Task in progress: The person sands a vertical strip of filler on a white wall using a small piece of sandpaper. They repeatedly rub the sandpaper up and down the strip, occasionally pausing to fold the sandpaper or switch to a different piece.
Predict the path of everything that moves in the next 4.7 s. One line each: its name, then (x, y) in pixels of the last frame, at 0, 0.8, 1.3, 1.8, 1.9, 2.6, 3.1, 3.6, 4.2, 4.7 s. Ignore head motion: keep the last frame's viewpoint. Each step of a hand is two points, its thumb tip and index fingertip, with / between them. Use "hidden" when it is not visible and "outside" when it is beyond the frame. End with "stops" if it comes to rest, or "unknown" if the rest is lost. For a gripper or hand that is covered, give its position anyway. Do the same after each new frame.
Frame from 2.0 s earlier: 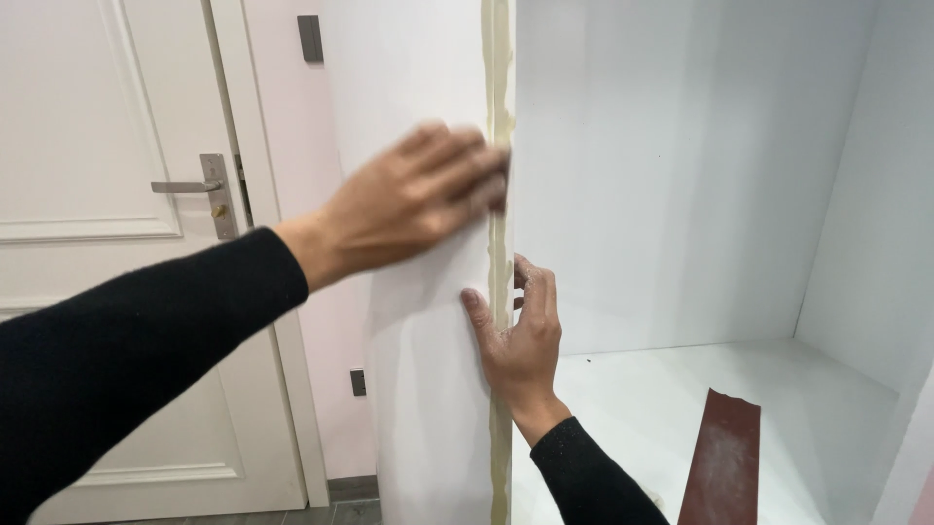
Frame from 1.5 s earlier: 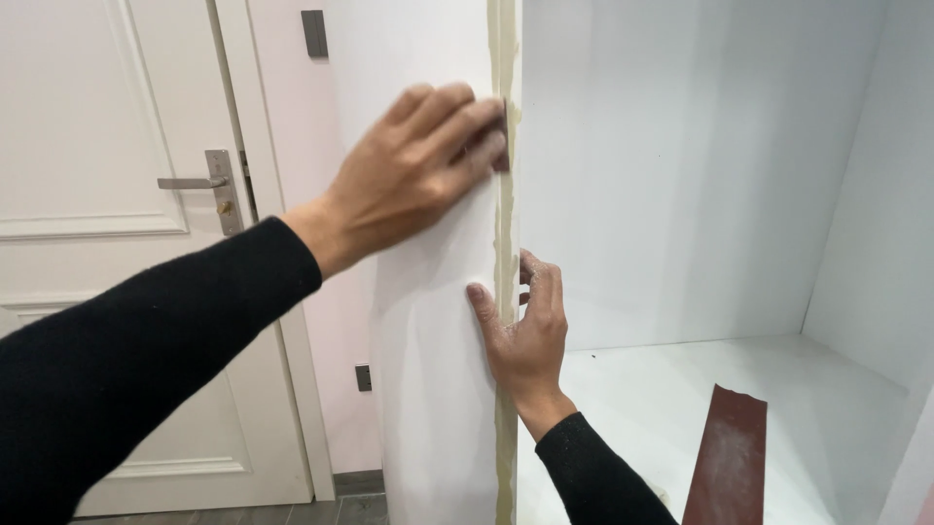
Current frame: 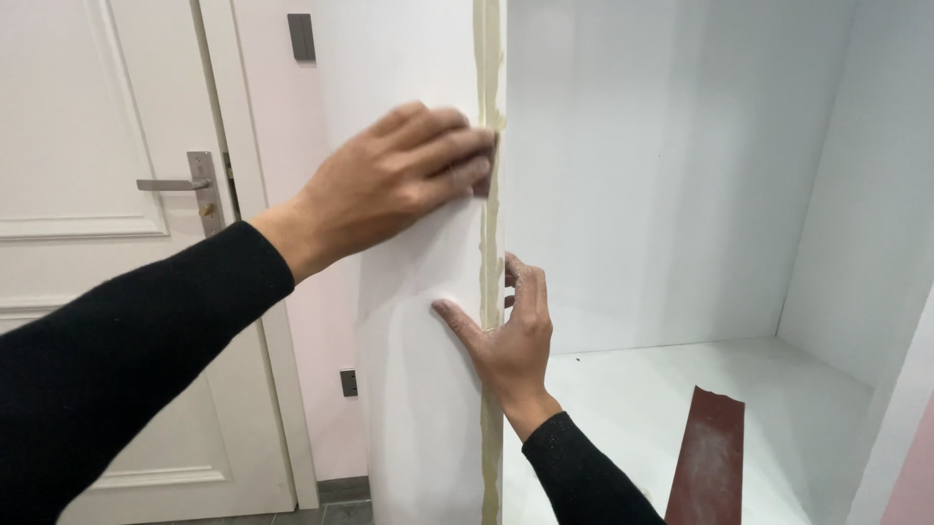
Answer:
small folded piece of sandpaper: (482, 165) (484, 179) (492, 197) (484, 203) (503, 290) (475, 173) (483, 170) (488, 234) (488, 371) outside
left hand: (473, 203)/(486, 191) (478, 220)/(488, 203) (492, 238)/(500, 221) (491, 248)/(497, 227) (494, 277)/(504, 261) (486, 219)/(487, 200) (476, 195)/(483, 179) (476, 232)/(484, 220) (476, 398)/(481, 367) (491, 520)/outside
right hand: (437, 305)/(506, 258) (437, 305)/(504, 258) (440, 313)/(506, 261) (459, 387)/(504, 334) (459, 388)/(502, 334) (457, 390)/(501, 335) (457, 387)/(502, 332) (456, 385)/(501, 332) (465, 393)/(495, 345) (536, 512)/(527, 503)

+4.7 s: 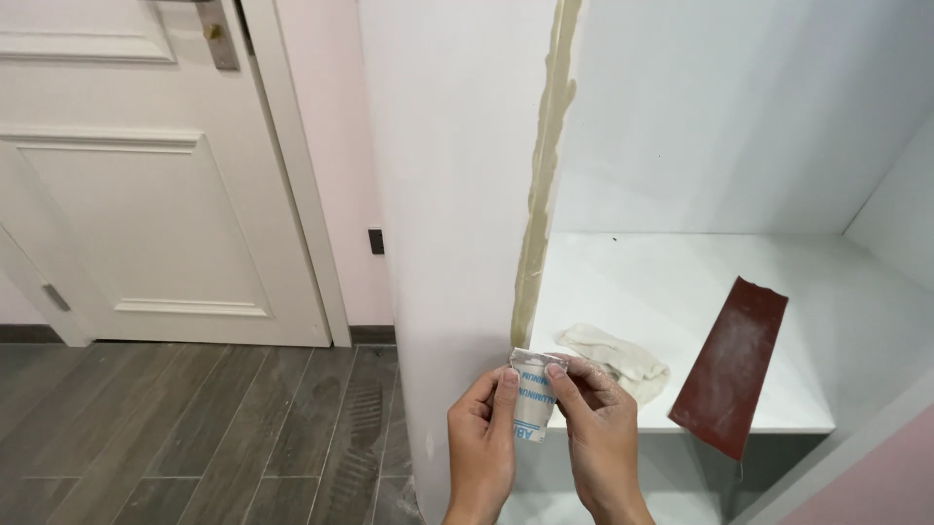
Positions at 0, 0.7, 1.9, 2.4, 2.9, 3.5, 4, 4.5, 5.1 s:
small folded piece of sandpaper: (533, 392) (598, 374) (639, 377) (641, 326) (669, 114) (631, 133) (617, 54) (634, 26) (636, 18)
left hand: (508, 372)/(534, 384) (572, 442)/(559, 398) (659, 395)/(632, 325) (628, 313)/(625, 270) outside outside (507, 5)/outside (515, 3)/outside (516, 6)/outside
right hand: (553, 370)/(545, 361) (600, 346)/(594, 359) (644, 343)/(633, 333) (631, 291)/(631, 285) (661, 63)/(660, 80) (603, 87)/(610, 101) (575, 48)/(613, 31) (579, 11)/(599, 23) (584, 7)/(601, 13)

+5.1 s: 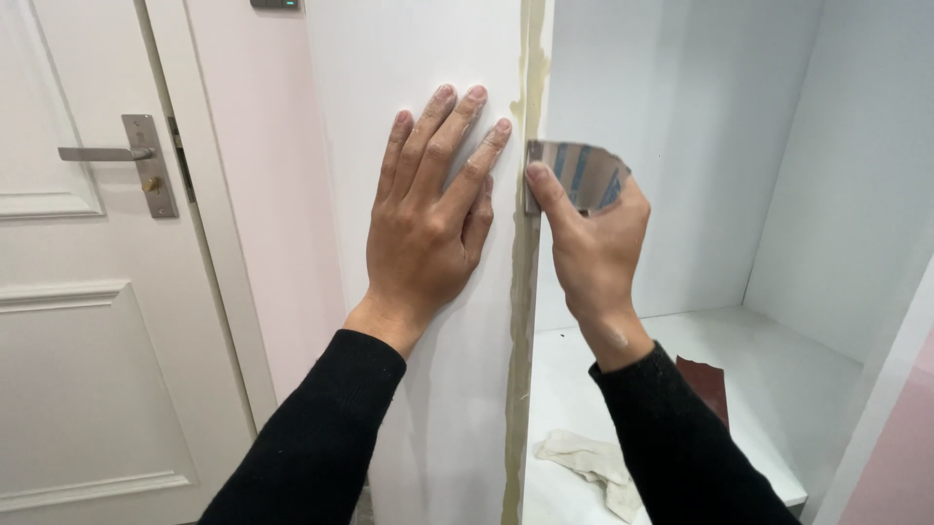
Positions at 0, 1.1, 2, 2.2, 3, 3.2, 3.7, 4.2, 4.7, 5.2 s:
small folded piece of sandpaper: (575, 175) (575, 178) (557, 243) (565, 178) (560, 196) (553, 251) (547, 279) (548, 226) (543, 265) (532, 302)
left hand: (482, 172)/(507, 122) (468, 174)/(498, 124) (467, 173)/(487, 121) (468, 172)/(489, 119) (466, 176)/(487, 121) (465, 179)/(486, 124) (466, 179)/(487, 124) (462, 180)/(482, 125) stops
right hand: (534, 169)/(546, 171) (524, 178)/(541, 173) (523, 226)/(541, 222) (523, 168)/(547, 169) (524, 187)/(554, 186) (519, 244)/(551, 237) (520, 267)/(552, 260) (516, 233)/(549, 228) (506, 266)/(537, 258) (500, 283)/(524, 278)

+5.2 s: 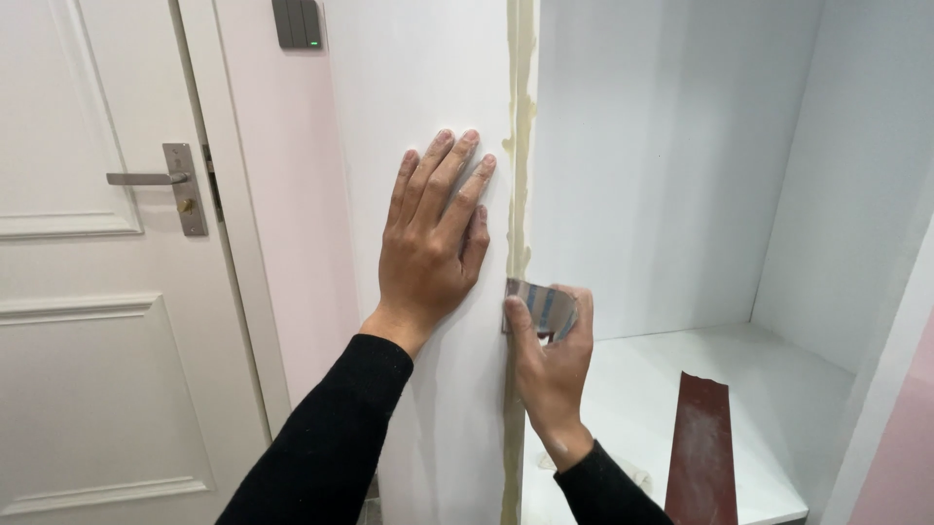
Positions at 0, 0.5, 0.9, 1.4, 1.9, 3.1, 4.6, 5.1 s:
small folded piece of sandpaper: (541, 309) (547, 226) (537, 225) (534, 300) (532, 274) (552, 265) (559, 300) (557, 299)
right hand: (513, 292)/(534, 288) (516, 230)/(542, 224) (514, 232)/(539, 230) (516, 285)/(537, 293) (513, 263)/(538, 268) (527, 251)/(548, 257) (535, 290)/(555, 294) (536, 282)/(555, 288)

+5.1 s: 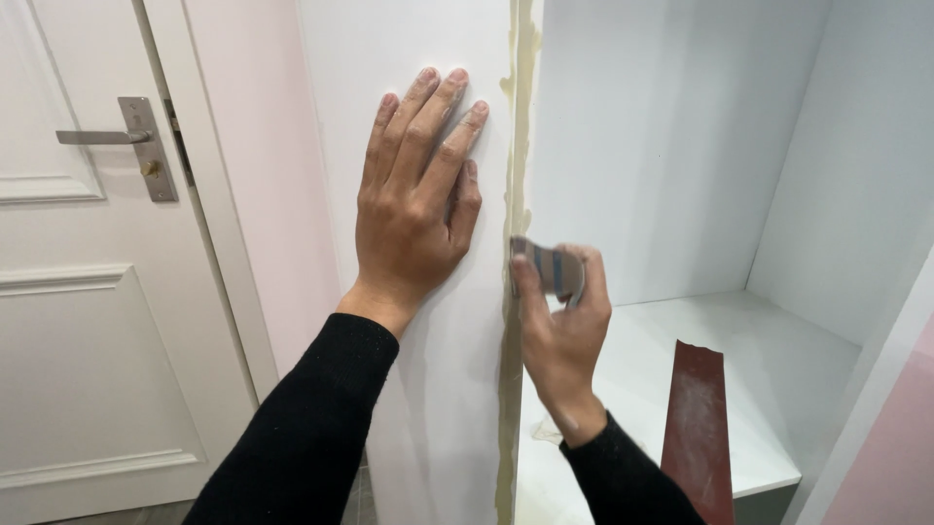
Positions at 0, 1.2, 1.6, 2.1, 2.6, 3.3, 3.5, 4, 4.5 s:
small folded piece of sandpaper: (547, 270) (571, 225) (569, 220) (562, 269) (571, 205) (618, 228) (584, 240) (553, 206) (548, 272)
right hand: (524, 251)/(545, 258) (541, 213)/(561, 225) (540, 212)/(562, 224) (532, 243)/(554, 255) (534, 197)/(549, 202) (588, 213)/(601, 227) (550, 231)/(569, 227) (516, 218)/(540, 207) (514, 277)/(533, 261)

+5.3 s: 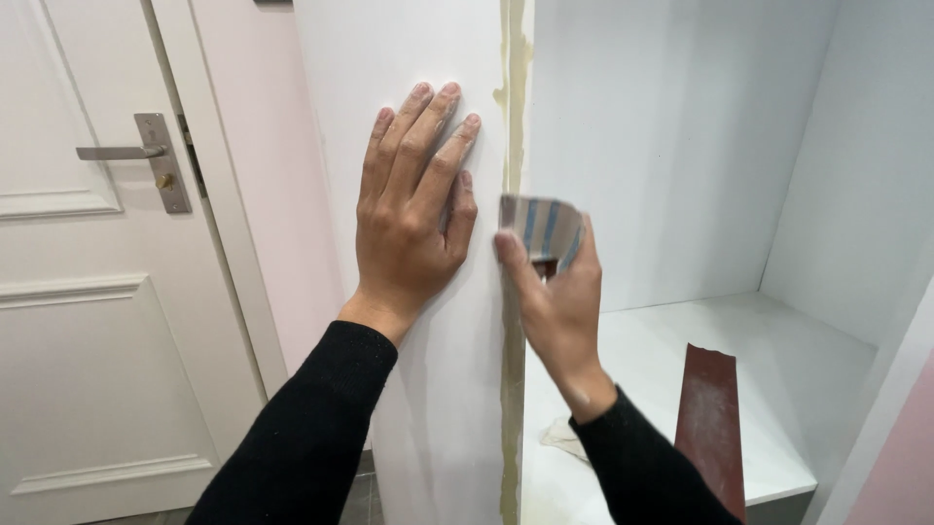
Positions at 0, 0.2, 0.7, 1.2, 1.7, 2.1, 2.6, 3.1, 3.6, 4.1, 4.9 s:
small folded piece of sandpaper: (540, 229) (533, 310) (547, 233) (536, 202) (552, 207) (552, 175) (552, 242) (536, 298) (534, 274) (552, 230) (557, 259)
right hand: (503, 241)/(527, 225) (502, 301)/(522, 305) (508, 236)/(530, 232) (506, 219)/(537, 215) (516, 226)/(546, 220) (519, 195)/(548, 193) (519, 251)/(546, 240) (511, 287)/(532, 290) (507, 260)/(528, 259) (517, 233)/(540, 232) (529, 253)/(545, 251)

